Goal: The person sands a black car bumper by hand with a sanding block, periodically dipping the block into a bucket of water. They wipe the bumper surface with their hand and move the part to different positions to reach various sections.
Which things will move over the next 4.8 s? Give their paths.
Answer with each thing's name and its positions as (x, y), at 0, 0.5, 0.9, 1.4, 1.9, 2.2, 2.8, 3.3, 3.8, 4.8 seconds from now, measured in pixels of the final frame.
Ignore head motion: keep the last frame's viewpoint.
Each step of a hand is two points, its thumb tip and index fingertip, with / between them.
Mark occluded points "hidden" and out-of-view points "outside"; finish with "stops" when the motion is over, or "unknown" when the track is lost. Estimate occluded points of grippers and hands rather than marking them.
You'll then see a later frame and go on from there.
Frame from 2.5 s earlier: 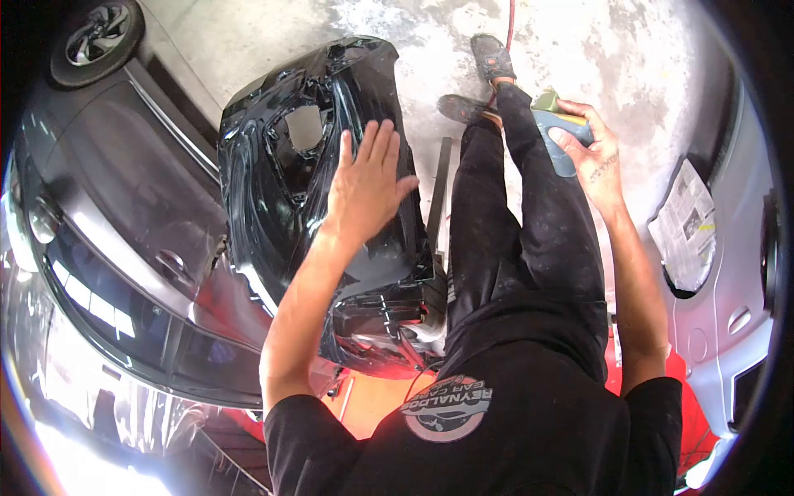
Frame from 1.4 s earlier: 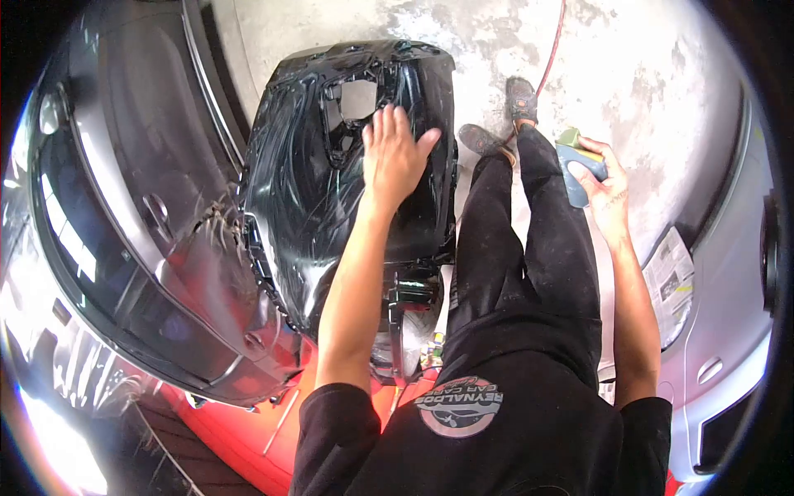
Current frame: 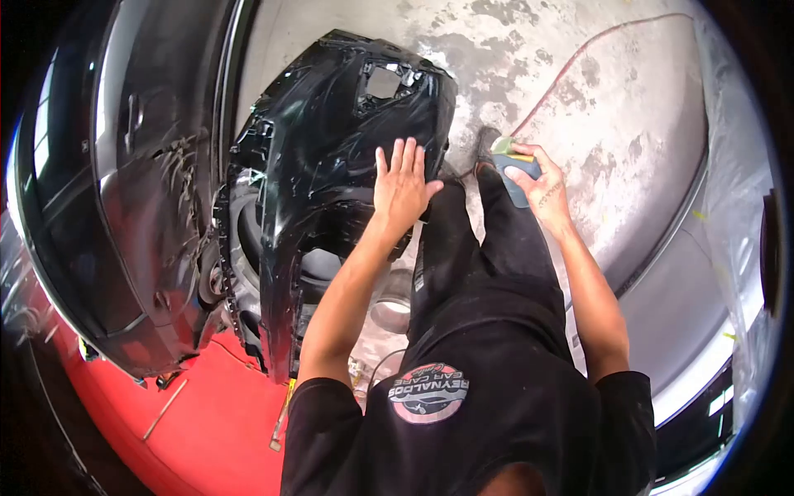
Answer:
blue sanding block with yellow-green sandpaper: (515, 167) (503, 163) (440, 130) (415, 153) (425, 131) (423, 144) (425, 130) (422, 144) (424, 140) (415, 138)
left hand: (440, 182)/(419, 144) (424, 168)/(419, 138) (418, 196)/(406, 157) (414, 206)/(387, 158) (412, 206)/(387, 157) (402, 171)/(397, 140) (422, 93)/(399, 80) (421, 93)/(397, 76) (422, 89)/(398, 74) (421, 95)/(396, 77)
right hand: (510, 168)/(513, 146) (500, 164)/(503, 146) (444, 143)/(442, 124) (416, 165)/(411, 147) (423, 148)/(422, 129) (428, 157)/(423, 135) (425, 146)/(424, 125) (425, 159)/(422, 135) (428, 156)/(423, 133) (419, 152)/(414, 131)

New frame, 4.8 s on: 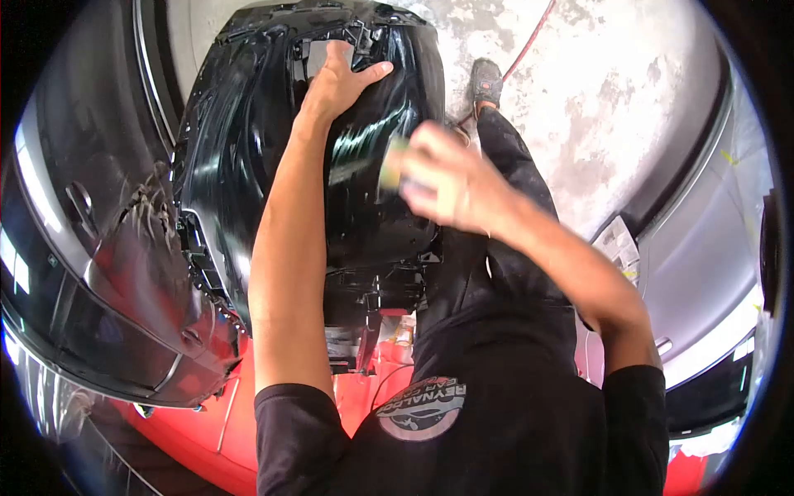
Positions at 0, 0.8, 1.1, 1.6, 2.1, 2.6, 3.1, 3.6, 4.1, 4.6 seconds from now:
blue sanding block with yellow-green sandpaper: (399, 165) (406, 175) (471, 108) (590, 137) (561, 197) (441, 355) (408, 380) (439, 347) (410, 332) (410, 332)
dark sanding block with olive-yellow sandpaper: hidden hidden hidden hidden hidden hidden (358, 307) (358, 307) (348, 314) (404, 335)
left hand: (390, 69)/(345, 48) (391, 65)/(344, 45) (389, 67)/(353, 44) (448, 180)/(417, 126) (482, 281)/(468, 246) (425, 357)/(420, 345) (428, 360)/(422, 353) (435, 345)/(436, 338) (430, 330)/(426, 328) (408, 333)/(404, 327)
right hand: (412, 184)/(395, 158) (413, 197)/(406, 171) (469, 111)/(472, 87) (582, 124)/(584, 110) (552, 173)/(544, 144) (444, 343)/(439, 323) (411, 381)/(404, 371) (390, 327)/(384, 320) (355, 315)/(351, 312) (399, 344)/(396, 340)

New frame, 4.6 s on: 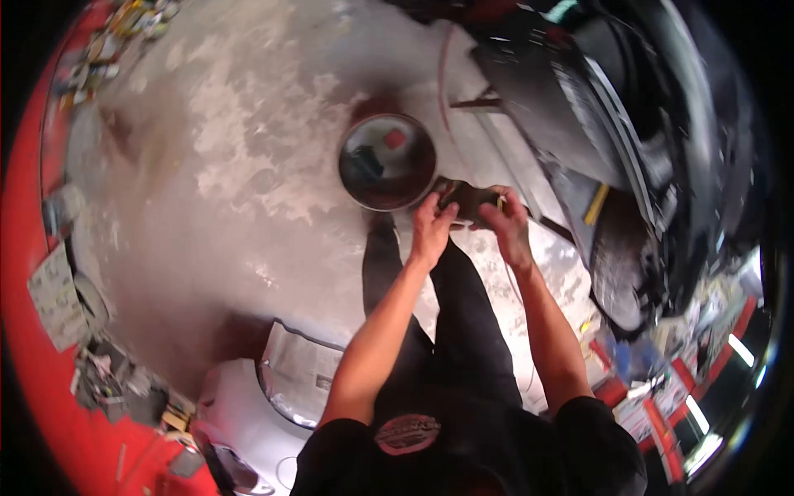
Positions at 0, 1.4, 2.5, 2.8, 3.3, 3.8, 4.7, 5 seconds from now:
dark sanding block with olive-yellow sandpaper: (469, 202) (546, 185) (684, 110) (672, 44) outside outside outside outside
left hand: (456, 202)/(454, 186) (393, 182)/(383, 163) (486, 6)/(465, 18) (472, 2)/(470, 22) outside outside stops
right hand: (485, 201)/(485, 190) (550, 233)/(557, 183) (680, 143)/(694, 102) (679, 93)/(684, 41) unknown

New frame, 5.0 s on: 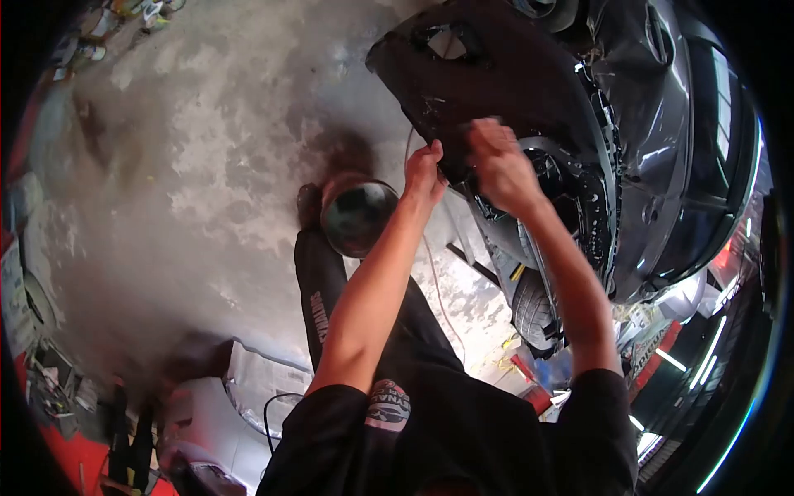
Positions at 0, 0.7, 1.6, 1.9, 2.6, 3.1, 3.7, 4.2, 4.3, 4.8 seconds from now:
dark sanding block with olive-yellow sandpaper: (481, 129) (486, 125) (481, 102) (436, 117) (433, 133) (469, 142) (431, 113) (477, 132) (503, 132) (438, 114)
right hand: (478, 156)/(476, 129) (477, 152)/(476, 123) (472, 121)/(471, 98) (433, 144)/(429, 120) (433, 165)/(426, 140) (462, 171)/(460, 142) (423, 141)/(424, 114) (473, 159)/(470, 132) (495, 157)/(495, 132) (431, 141)/(430, 117)

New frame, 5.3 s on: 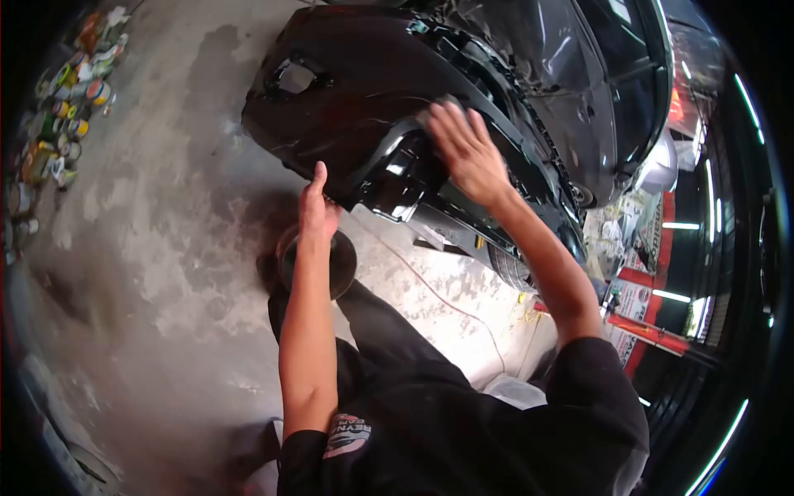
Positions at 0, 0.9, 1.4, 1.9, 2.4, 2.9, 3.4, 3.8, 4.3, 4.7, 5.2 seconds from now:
dark sanding block with olive-yellow sandpaper: (442, 114) (524, 184) (514, 166) (499, 150) (581, 256) (581, 249) (573, 232) (568, 225) (576, 244) (578, 253) (583, 259)
left hand: (319, 160)/(336, 160) (322, 156)/(332, 161) (324, 158)/(330, 162) (318, 157)/(333, 161) (487, 150)/(490, 125) (566, 194)/(552, 184) (563, 190)/(549, 183) (564, 192)/(551, 181) (568, 195)/(552, 183) (563, 190)/(548, 180) (559, 187)/(544, 177)
right hand: (447, 152)/(435, 113) (524, 203)/(521, 176) (520, 193)/(518, 167) (505, 183)/(504, 153) (580, 257)/(582, 253) (583, 240)/(582, 249) (568, 223)/(578, 231) (563, 216)/(572, 226) (576, 232)/(578, 243) (582, 244)/(579, 253) (585, 249)/(585, 259)

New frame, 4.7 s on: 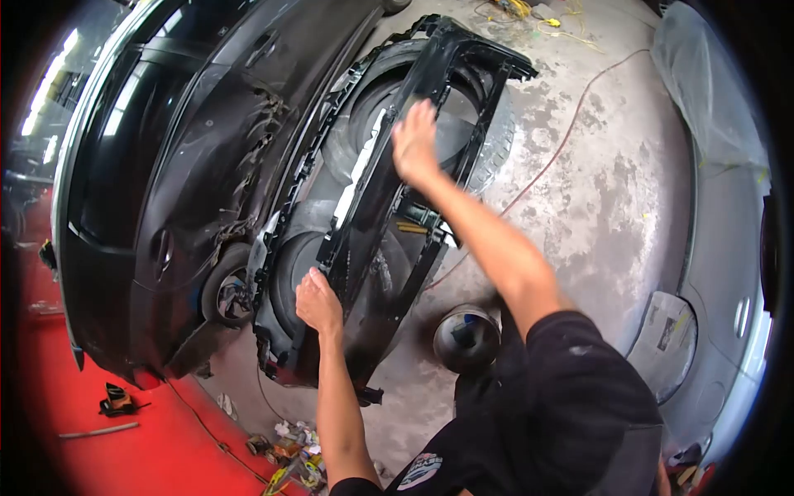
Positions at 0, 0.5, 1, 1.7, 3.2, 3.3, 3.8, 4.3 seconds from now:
dark sanding block with olive-yellow sandpaper: (416, 113) (430, 78) (402, 127) (415, 99) (424, 90) (434, 56) (437, 36) (410, 81)
right hand: (394, 121)/(418, 100) (408, 90)/(431, 70) (387, 138)/(408, 108) (394, 123)/(412, 96) (406, 111)/(421, 86) (417, 67)/(434, 49) (429, 45)/(432, 30) (418, 92)/(408, 78)

